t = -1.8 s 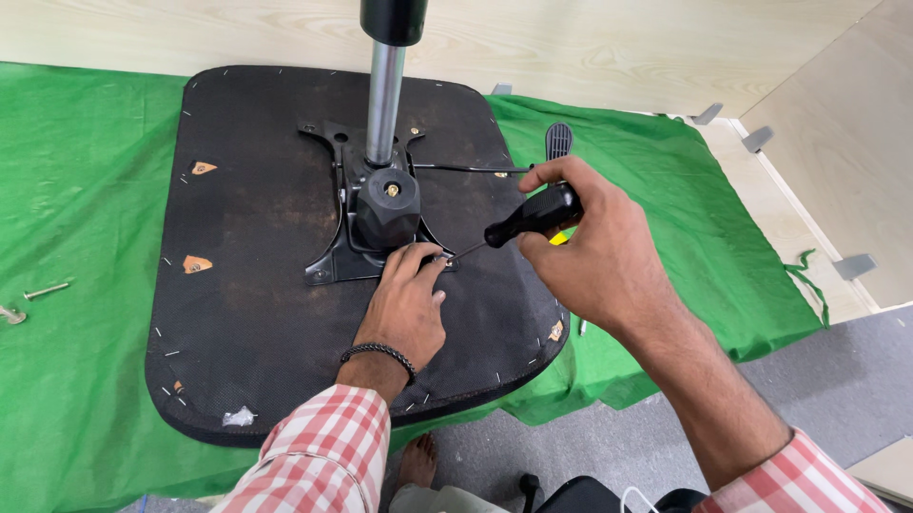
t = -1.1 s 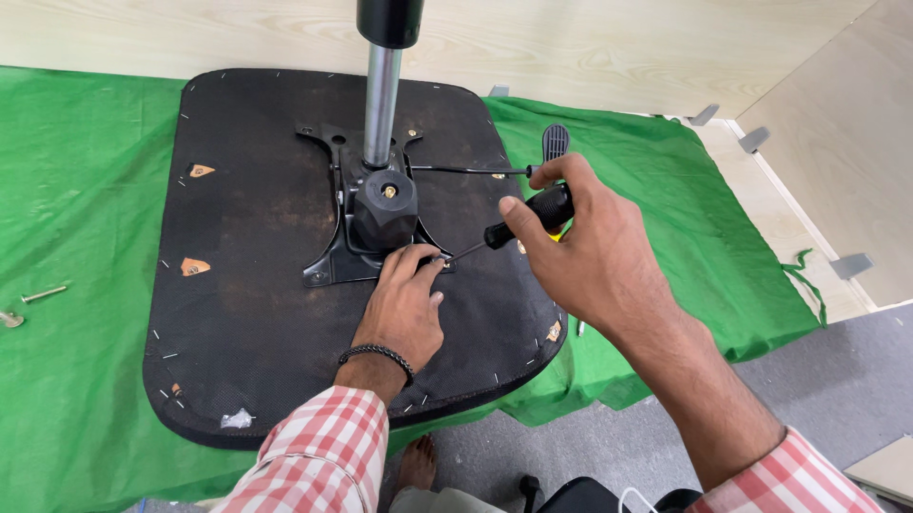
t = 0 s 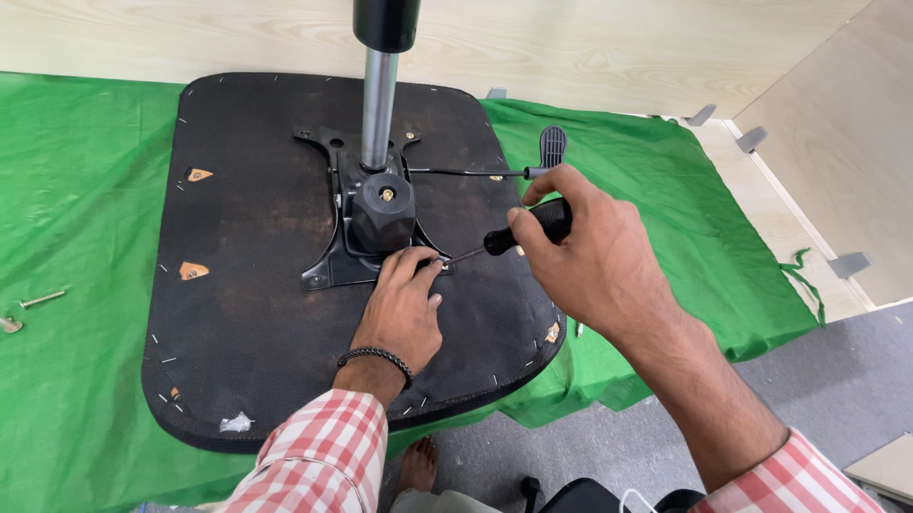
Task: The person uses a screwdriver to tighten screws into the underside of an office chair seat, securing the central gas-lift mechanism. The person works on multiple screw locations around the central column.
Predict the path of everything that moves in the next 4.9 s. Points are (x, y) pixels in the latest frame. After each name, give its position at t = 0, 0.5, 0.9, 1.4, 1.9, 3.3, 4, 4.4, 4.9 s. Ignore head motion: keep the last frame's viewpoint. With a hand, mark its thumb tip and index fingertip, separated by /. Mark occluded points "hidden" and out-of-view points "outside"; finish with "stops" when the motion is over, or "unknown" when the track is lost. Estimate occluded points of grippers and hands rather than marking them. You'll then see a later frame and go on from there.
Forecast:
right hand: (515, 219)/(535, 200) (513, 224)/(542, 203) (513, 220)/(551, 196) (509, 214)/(551, 200) (513, 232)/(546, 184) (524, 224)/(532, 161) (514, 233)/(544, 185) (501, 218)/(541, 176) (506, 211)/(544, 187)

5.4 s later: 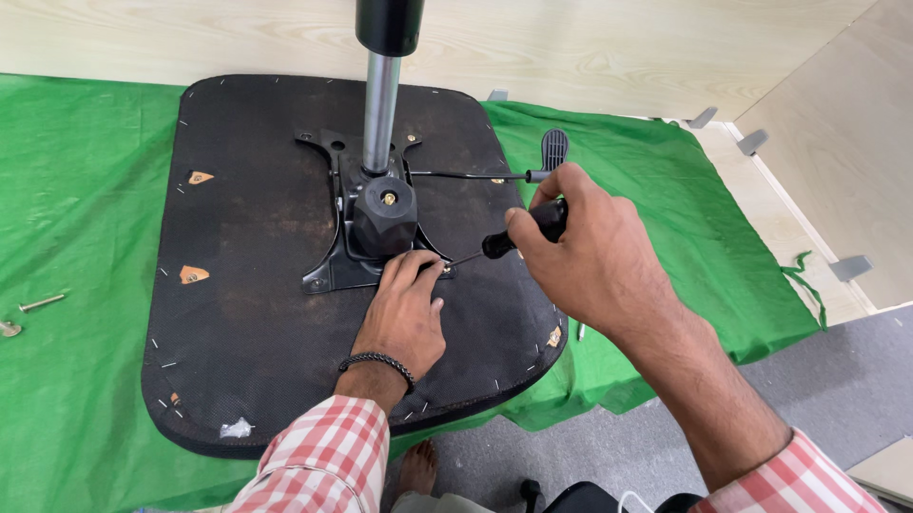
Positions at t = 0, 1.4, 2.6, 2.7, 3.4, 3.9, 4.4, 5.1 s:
black and yellow screwdriver: (511, 237) (515, 226) (512, 228) (511, 230) (512, 231) (507, 218) (511, 221) (512, 223)
right hand: (511, 216)/(546, 207) (510, 213)/(557, 193) (500, 211)/(549, 197) (514, 207)/(551, 203) (513, 214)/(554, 194) (505, 225)/(526, 181) (516, 223)/(542, 187) (512, 213)/(550, 195)

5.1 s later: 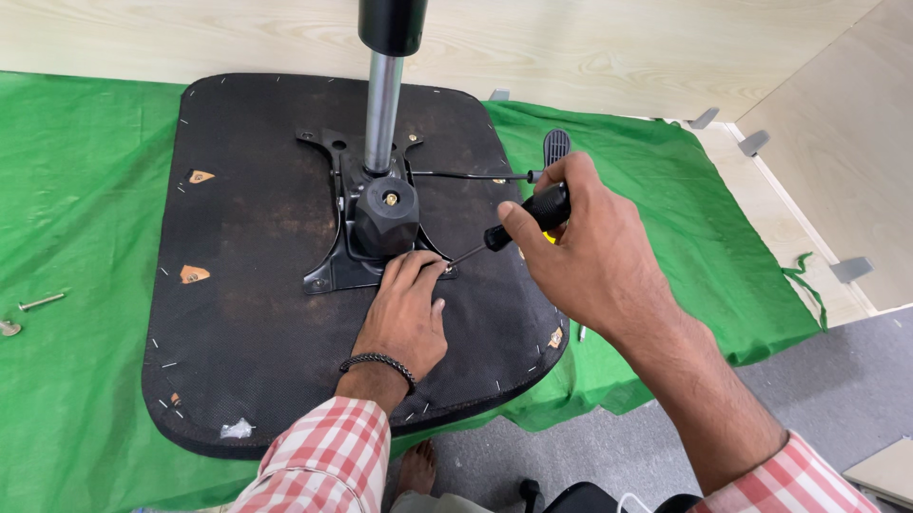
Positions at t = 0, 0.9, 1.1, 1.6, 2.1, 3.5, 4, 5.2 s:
right hand: (513, 216)/(551, 199) (512, 222)/(548, 187) (502, 224)/(549, 198) (508, 234)/(548, 194) (508, 235)/(552, 194) (509, 238)/(536, 203) (509, 214)/(552, 193) (497, 227)/(532, 187)

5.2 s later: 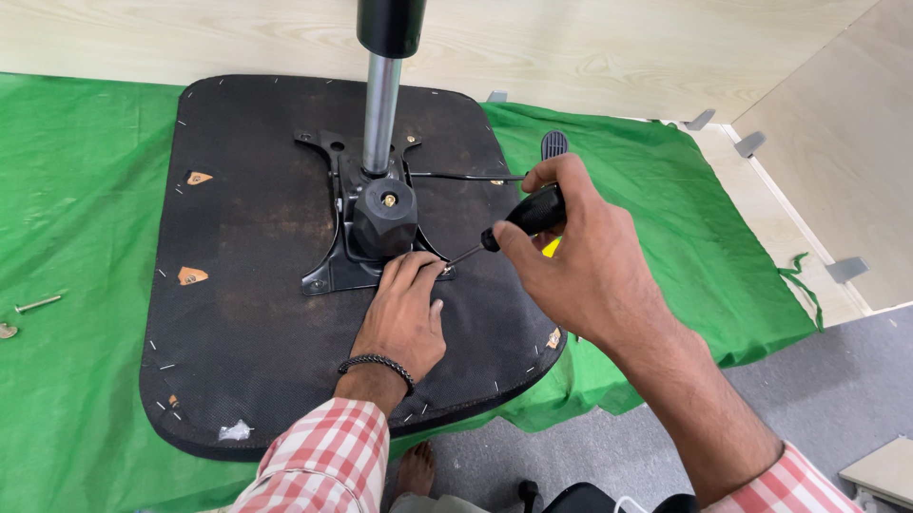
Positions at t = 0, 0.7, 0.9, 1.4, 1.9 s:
right hand: (495, 227)/(530, 187) (512, 202)/(539, 200) (519, 217)/(545, 199) (529, 209)/(559, 213) (501, 212)/(546, 197)

